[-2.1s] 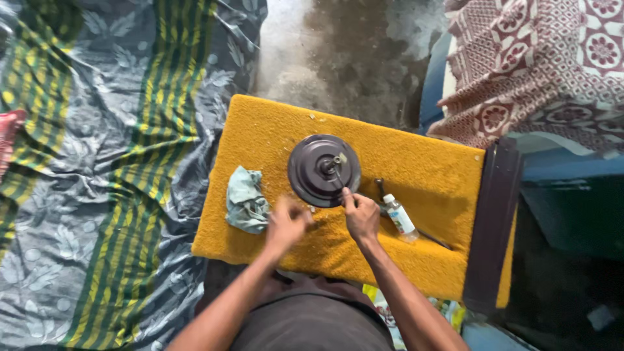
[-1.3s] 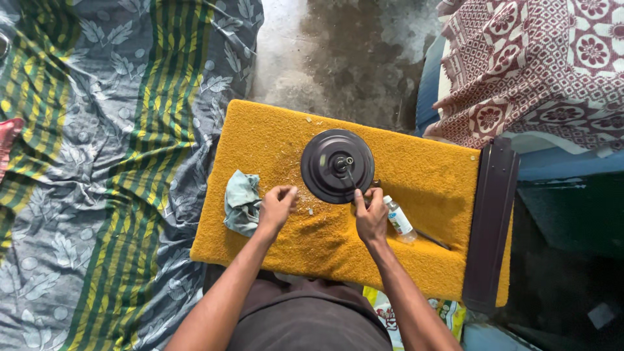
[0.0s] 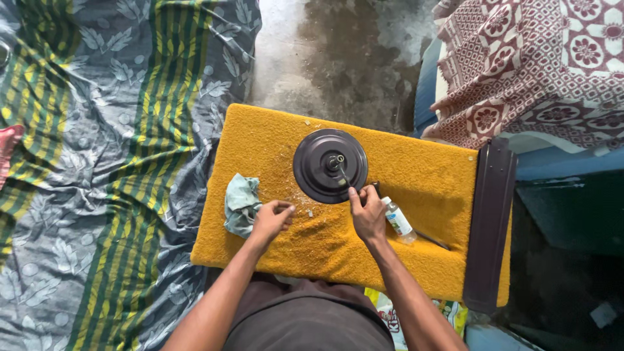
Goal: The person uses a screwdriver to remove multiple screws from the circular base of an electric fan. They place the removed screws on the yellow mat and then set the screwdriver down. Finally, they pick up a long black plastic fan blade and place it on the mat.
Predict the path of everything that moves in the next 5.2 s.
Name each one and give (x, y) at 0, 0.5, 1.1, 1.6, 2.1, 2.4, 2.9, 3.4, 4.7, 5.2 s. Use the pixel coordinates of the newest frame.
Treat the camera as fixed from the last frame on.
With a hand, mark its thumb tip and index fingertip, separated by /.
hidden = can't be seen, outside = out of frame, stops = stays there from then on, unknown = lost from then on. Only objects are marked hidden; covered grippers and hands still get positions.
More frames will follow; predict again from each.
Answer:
round dark fan motor housing: (331, 166) (329, 169) (331, 173) (326, 172) (325, 172) (327, 174) (332, 173) (328, 174) (307, 186) (301, 188)
green-handled screwdriver: (351, 188) (350, 191) (349, 189) (346, 193) (347, 194) (347, 195) (352, 192) (346, 196) (331, 206) (356, 219)
left hand: (291, 207)/(291, 207) (289, 180)/(291, 184) (320, 196)/(302, 190) (289, 193)/(290, 196) (287, 181)/(296, 188) (288, 158)/(300, 170) (295, 168)/(296, 181) (290, 182)/(292, 183) (286, 164)/(289, 179) (281, 166)/(283, 182)
right hand: (351, 189)/(358, 202) (351, 192)/(359, 204) (349, 191)/(359, 205) (349, 193)/(358, 207) (348, 194)/(357, 208) (348, 196)/(357, 209) (353, 194)/(360, 208) (347, 198)/(358, 210) (332, 208)/(343, 218) (354, 225)/(364, 219)

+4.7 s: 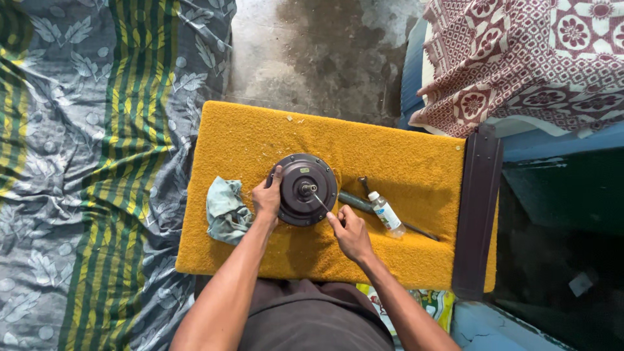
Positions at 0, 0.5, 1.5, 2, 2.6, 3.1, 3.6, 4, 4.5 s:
round dark fan motor housing: (303, 189) (297, 191) (297, 189) (303, 192) (303, 193) (301, 192) (299, 190) (298, 189) (290, 182)
green-handled screwdriver: (329, 212) (355, 221) (371, 219) stops
long dark fan blade: (490, 220) (490, 220) (490, 220) (484, 212) (479, 214) (475, 214) (458, 218) (431, 217) (435, 207)
stack of dark fan blades: (490, 220) (490, 220) (490, 220) (485, 212) (480, 214) (476, 214) (459, 218) (432, 216) (435, 205)
left hand: (281, 169)/(284, 182) (275, 171)/(279, 185) (305, 189)/(297, 174) (307, 189)/(300, 178) (308, 190)/(304, 187) (306, 189)/(302, 185) (304, 188)/(300, 185) (303, 185)/(300, 185) (283, 189)/(292, 183)
right hand: (330, 214)/(342, 223) (353, 227)/(363, 220) (430, 211)/(462, 198) (451, 209)/(497, 195) (451, 214)/(499, 197) (452, 210)/(495, 196) (431, 224)/(466, 190) (410, 233)/(427, 185) (421, 235)/(418, 185)

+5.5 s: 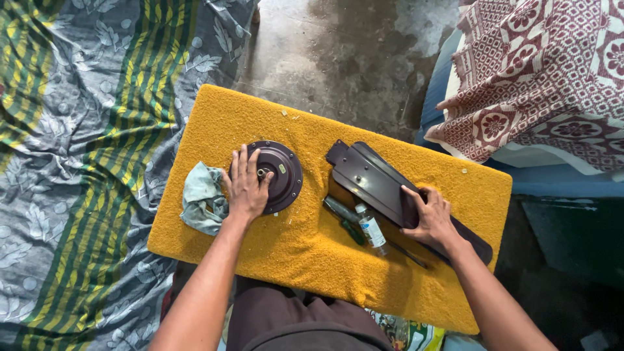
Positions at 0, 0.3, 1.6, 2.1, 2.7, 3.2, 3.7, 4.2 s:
green-handled screwdriver: (350, 228) (350, 228) (350, 228) (350, 228) (350, 228) (359, 229) (370, 229) (357, 201)
left hand: (270, 171)/(257, 150) (271, 173)/(261, 149) (281, 202)/(258, 144) (279, 206)/(259, 146) (279, 206)/(257, 146) (339, 198)/(326, 176) (340, 175)/(328, 165) (342, 187)/(333, 165)
right hand: (404, 234)/(404, 187) (397, 231)/(405, 186) (336, 217)/(340, 212) (365, 207)/(377, 170) (358, 205)/(365, 190) (346, 231)/(346, 226) (365, 237)/(374, 226) (358, 211)/(361, 194)

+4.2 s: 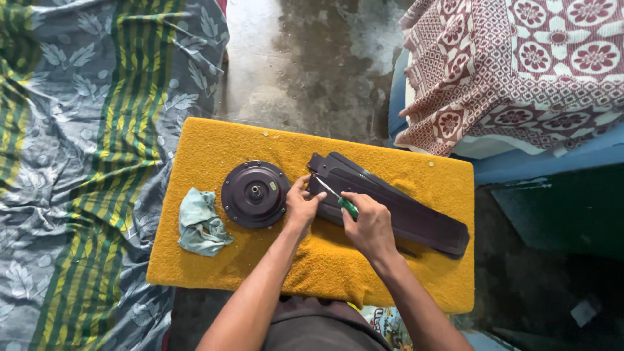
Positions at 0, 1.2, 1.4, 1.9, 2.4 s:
green-handled screwdriver: (341, 199) (394, 190) (374, 194) (392, 198) (432, 209)
long dark fan blade: (388, 207) (315, 215) (301, 223) (319, 245) (342, 219)
stack of dark fan blades: (389, 202) (385, 205) (381, 206) (405, 211) (430, 226)
left hand: (325, 195)/(313, 176) (238, 190)/(227, 182) (206, 207)/(193, 198) (205, 224)/(194, 215) (256, 187)/(251, 180)
right hand: (343, 209)/(343, 193) (374, 210)/(395, 188) (365, 221)/(380, 188) (386, 226)/(402, 197) (413, 224)/(444, 212)

